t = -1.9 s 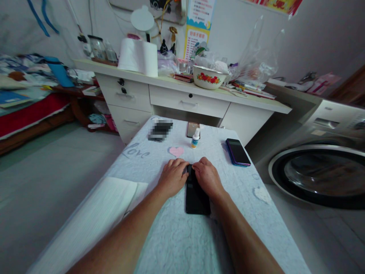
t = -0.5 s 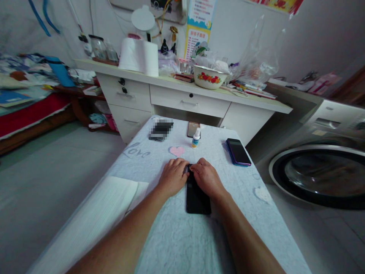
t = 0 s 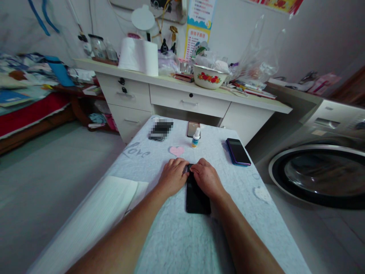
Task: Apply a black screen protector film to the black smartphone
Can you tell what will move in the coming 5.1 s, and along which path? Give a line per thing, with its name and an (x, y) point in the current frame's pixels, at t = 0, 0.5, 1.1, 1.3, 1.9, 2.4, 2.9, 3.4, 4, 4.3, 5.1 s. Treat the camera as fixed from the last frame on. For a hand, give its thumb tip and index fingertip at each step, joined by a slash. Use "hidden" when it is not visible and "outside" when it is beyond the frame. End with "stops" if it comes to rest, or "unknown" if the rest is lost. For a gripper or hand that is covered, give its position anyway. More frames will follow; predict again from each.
right hand: (194, 169)/(190, 172) (200, 165)/(197, 168) (194, 166)/(191, 169) (194, 167)/(191, 171) stops

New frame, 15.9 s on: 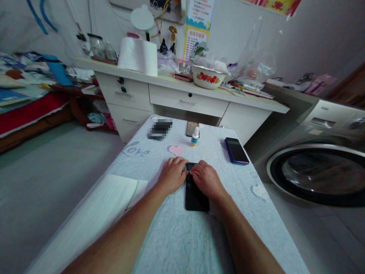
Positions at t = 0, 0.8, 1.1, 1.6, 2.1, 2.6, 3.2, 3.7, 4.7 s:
right hand: (194, 172)/(192, 176) (194, 186)/(191, 189) (193, 178)/(191, 183) (191, 166)/(190, 171) (190, 172)/(186, 176) (190, 187)/(186, 193) (188, 170)/(186, 174) (189, 163)/(188, 167) (189, 162)/(187, 166)

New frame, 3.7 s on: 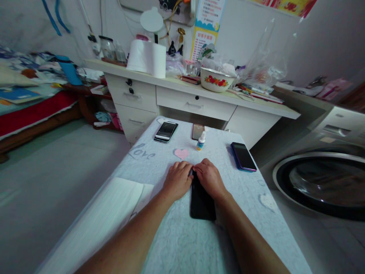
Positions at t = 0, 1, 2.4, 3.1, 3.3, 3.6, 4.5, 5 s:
right hand: (196, 169)/(194, 172) (196, 168)/(194, 171) (196, 169)/(193, 171) (199, 168)/(197, 172) (197, 168)/(194, 171) (201, 169)/(198, 171) (210, 177)/(205, 178) (206, 189)/(200, 193)

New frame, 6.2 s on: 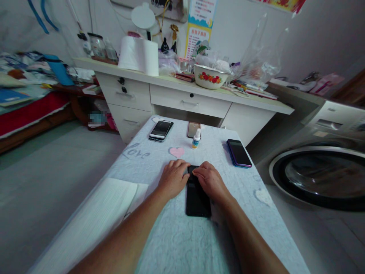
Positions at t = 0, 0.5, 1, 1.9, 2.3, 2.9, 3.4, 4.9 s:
right hand: (197, 173)/(192, 175) (198, 189)/(192, 196) (201, 191)/(195, 197) (205, 169)/(201, 169) (204, 176)/(199, 177) (201, 197)/(197, 205) (202, 179)/(198, 180) (209, 198)/(208, 198)

